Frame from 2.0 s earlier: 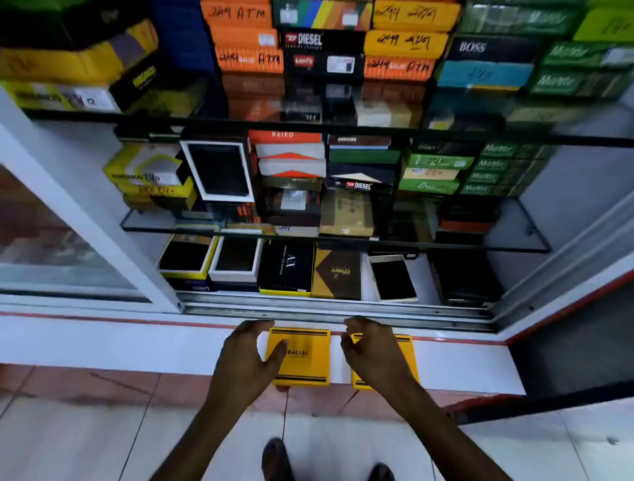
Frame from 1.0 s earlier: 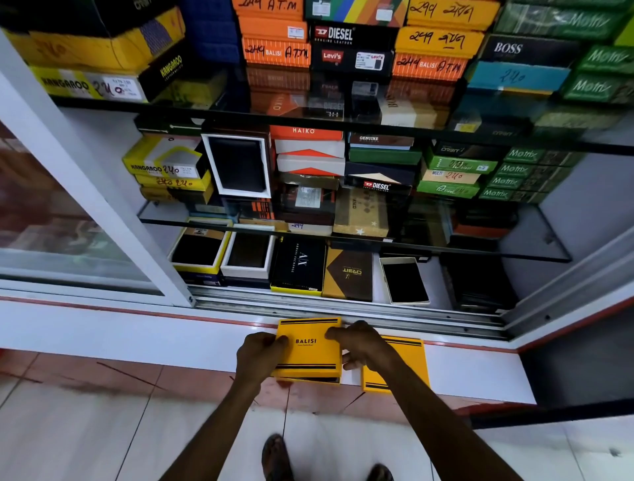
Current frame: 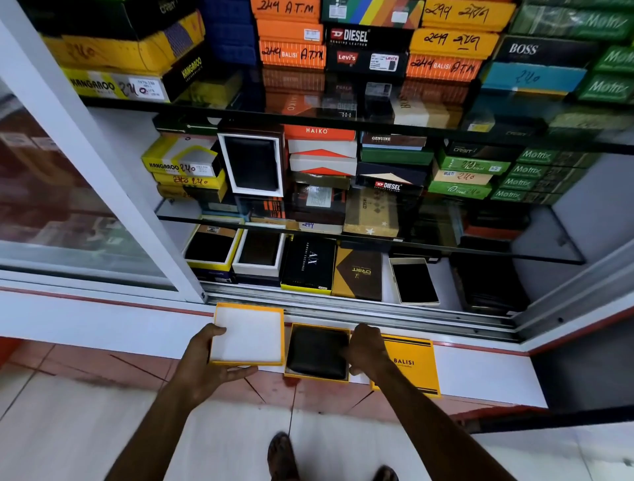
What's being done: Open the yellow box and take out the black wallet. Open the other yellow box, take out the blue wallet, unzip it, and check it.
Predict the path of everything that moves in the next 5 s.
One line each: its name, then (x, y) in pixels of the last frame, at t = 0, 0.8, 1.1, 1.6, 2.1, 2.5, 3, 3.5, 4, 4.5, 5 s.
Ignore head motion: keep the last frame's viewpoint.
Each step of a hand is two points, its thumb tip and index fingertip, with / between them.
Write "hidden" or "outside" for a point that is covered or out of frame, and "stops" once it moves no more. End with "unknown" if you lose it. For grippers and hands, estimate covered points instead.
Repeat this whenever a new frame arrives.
yellow BALISI box lid: (248, 335) (253, 346) (279, 345) (320, 375) (323, 360) hidden hidden hidden hidden hidden hidden
yellow BALISI box lid: (405, 365) (405, 365) (405, 365) (405, 365) (405, 365) (405, 365) (403, 365) (404, 365) (406, 354) (390, 318) (405, 333)
left hand: (227, 331)/(235, 327) (222, 331)/(225, 333) (256, 341)/(260, 338) (286, 337)/(291, 346) (303, 344)/(302, 352) (298, 351)/(288, 349) (384, 356)/(378, 355) (394, 344)/(393, 349) (390, 338)/(388, 343) (393, 322)/(411, 338) (388, 323)/(398, 333)
right hand: (344, 357)/(351, 354) (345, 344)/(350, 351) (348, 339)/(354, 348) (346, 344)/(349, 348) (354, 346)/(360, 338) (355, 356)/(352, 346) (429, 348)/(428, 344) (436, 363)/(437, 367) (437, 341)/(436, 348) (430, 304)/(412, 298) (442, 308)/(439, 310)

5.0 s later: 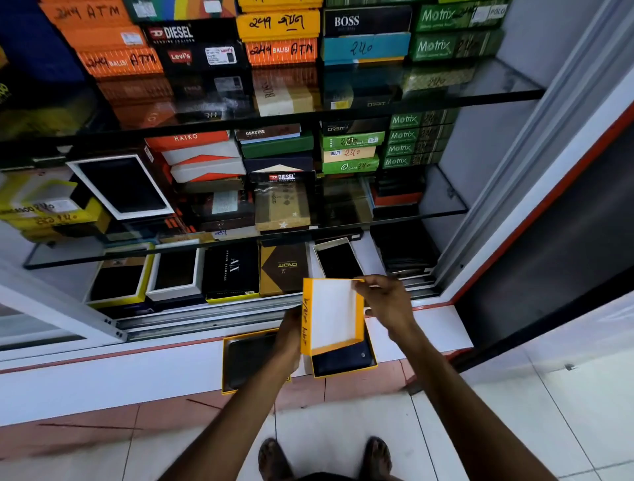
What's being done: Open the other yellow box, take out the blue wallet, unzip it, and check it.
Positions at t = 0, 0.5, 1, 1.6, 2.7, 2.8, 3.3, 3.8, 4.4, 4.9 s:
yellow BALISI box lid: (333, 315) (387, 326) (380, 330) (353, 360) hidden hidden hidden hidden hidden hidden
yellow box base: (344, 355) (346, 347) (298, 335) (357, 336) (341, 348) (340, 348) (339, 348) (341, 349) (346, 350) (346, 350)
blue zip wallet: (344, 357) (346, 347) (299, 335) (357, 336) (341, 348) (340, 348) (337, 348) (337, 349) (339, 334) (319, 304)
left hand: (310, 312)/(319, 319) (311, 360)/(308, 363) (263, 328)/(253, 325) (325, 326)/(321, 334) (318, 347)/(319, 349) (317, 348)/(320, 349) (331, 383)/(321, 342) (327, 375)/(319, 340) (336, 370)/(313, 339) (314, 289)/(312, 282)
right hand: (355, 284)/(355, 286) (413, 304)/(414, 304) (404, 310)/(412, 314) (384, 316)/(377, 322) (373, 326)/(367, 332) (372, 327)/(367, 330) (349, 366)/(352, 323) (353, 365)/(355, 305) (353, 333)/(357, 315) (365, 236)/(344, 253)

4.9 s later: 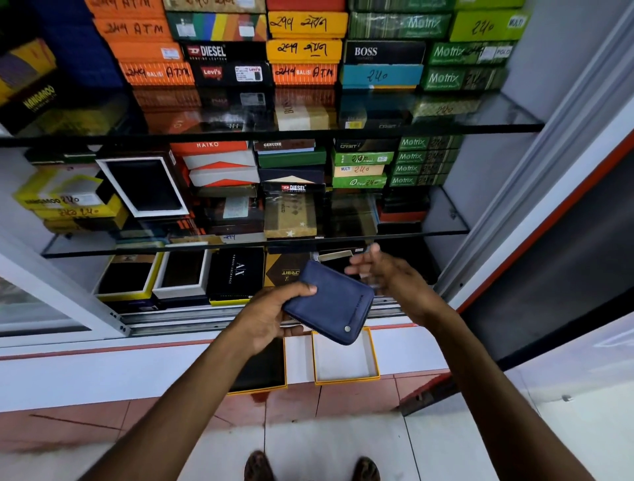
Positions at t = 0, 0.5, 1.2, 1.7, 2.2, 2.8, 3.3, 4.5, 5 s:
blue zip wallet: (329, 301) (310, 307) (290, 256) (311, 245) (316, 227) (320, 220) (298, 261) (324, 264) (334, 261)
left hand: (319, 295)/(317, 289) (304, 288)/(311, 284) (279, 249)/(283, 261) (297, 251)/(300, 259) (313, 233)/(309, 234) (306, 223)/(308, 228) (286, 258)/(297, 244) (308, 246)/(314, 239) (306, 260)/(312, 255)
right hand: (371, 248)/(349, 263) (331, 266)/(317, 257) (332, 252)/(326, 243) (354, 237)/(361, 226) (311, 270)/(323, 252) (331, 254)/(354, 248) (351, 242)/(375, 235) (350, 285)/(353, 264) (374, 274)/(373, 258)

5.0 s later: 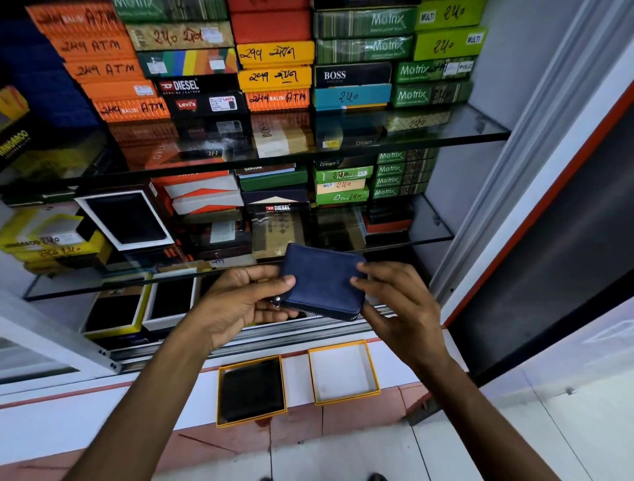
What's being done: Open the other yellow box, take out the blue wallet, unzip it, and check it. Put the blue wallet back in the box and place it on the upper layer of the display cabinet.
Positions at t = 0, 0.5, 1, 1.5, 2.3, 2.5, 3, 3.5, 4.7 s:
yellow box base: (343, 372) (343, 372) (343, 372) (342, 372) (302, 189) (302, 181) (302, 200) stops
blue zip wallet: (321, 282) (329, 331) (343, 369) (342, 372) (301, 196) (301, 196) (303, 207) (304, 200) (301, 199)
left hand: (292, 284)/(298, 277) (313, 340)/(301, 333) (330, 372)/(319, 390) (330, 374)/(320, 380) (275, 209)/(254, 188) (268, 204)/(256, 186) (278, 210)/(271, 194) (281, 198)/(276, 188) (224, 344)/(223, 342)
right hand: (362, 291)/(359, 275) (363, 337)/(360, 336) (366, 367)/(367, 366) (358, 358)/(368, 374) (332, 197)/(351, 188) (329, 199)/(344, 186) (327, 204)/(337, 194) (325, 196)/(337, 187) (288, 329)/(281, 327)

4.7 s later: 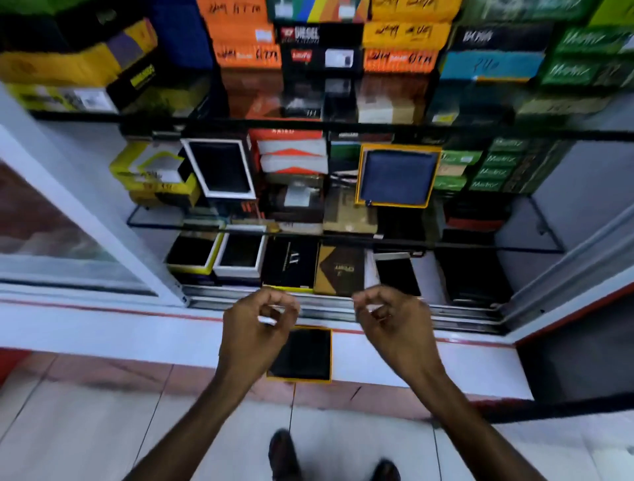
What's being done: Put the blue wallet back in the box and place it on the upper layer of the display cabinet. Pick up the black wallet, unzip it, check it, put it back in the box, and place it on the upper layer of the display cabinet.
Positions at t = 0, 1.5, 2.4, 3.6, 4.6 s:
black zip wallet: (301, 354) (296, 355) (309, 290) (309, 287) (315, 375)
left hand: (295, 308)/(295, 306) (269, 362)/(265, 348) (303, 293)/(304, 303) (303, 292)/(297, 293) (292, 360)/(320, 347)
right hand: (360, 309)/(354, 305) (294, 363)/(299, 328) (320, 285)/(324, 290) (361, 295)/(362, 282) (323, 281)/(316, 272)

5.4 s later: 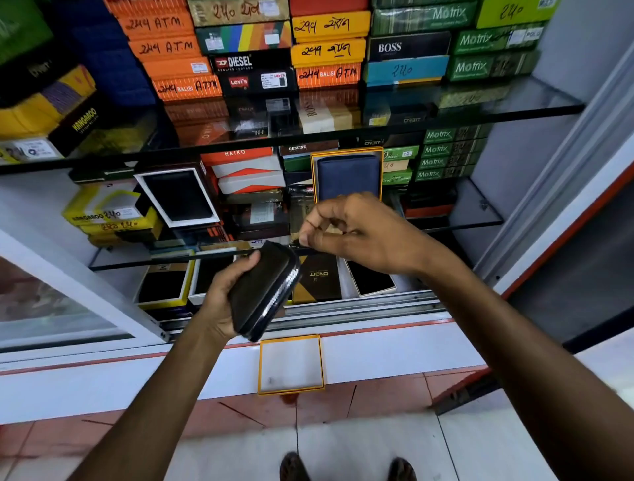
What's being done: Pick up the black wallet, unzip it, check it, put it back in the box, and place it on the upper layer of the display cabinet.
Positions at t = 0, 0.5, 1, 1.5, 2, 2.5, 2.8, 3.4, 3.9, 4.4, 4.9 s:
yellow box base: (290, 364) (290, 364) (290, 364) (290, 364) (290, 364) (290, 364) (290, 364) (285, 364) (287, 360) (288, 361) (269, 332)
black zip wallet: (263, 291) (286, 249) (325, 237) (322, 228) (310, 275) (282, 352) (284, 359) (291, 365) (292, 361) (293, 362) (277, 334)
left hand: (262, 257)/(283, 269) (274, 244)/(289, 254) (290, 232)/(318, 240) (297, 230)/(303, 213) (257, 283)/(265, 252) (257, 353)/(256, 343) (261, 354)/(260, 346) (262, 361)/(260, 355) (264, 349)/(263, 346) (265, 351)/(264, 350) (241, 333)/(238, 324)
right hand: (305, 238)/(304, 243) (318, 249)/(319, 249) (308, 277)/(306, 277) (396, 201)/(377, 223) (339, 268)/(342, 249) (301, 346)/(306, 348) (298, 358)/(308, 359) (321, 350)/(318, 362) (317, 340)/(327, 354) (319, 342)/(328, 361) (313, 320)/(312, 326)

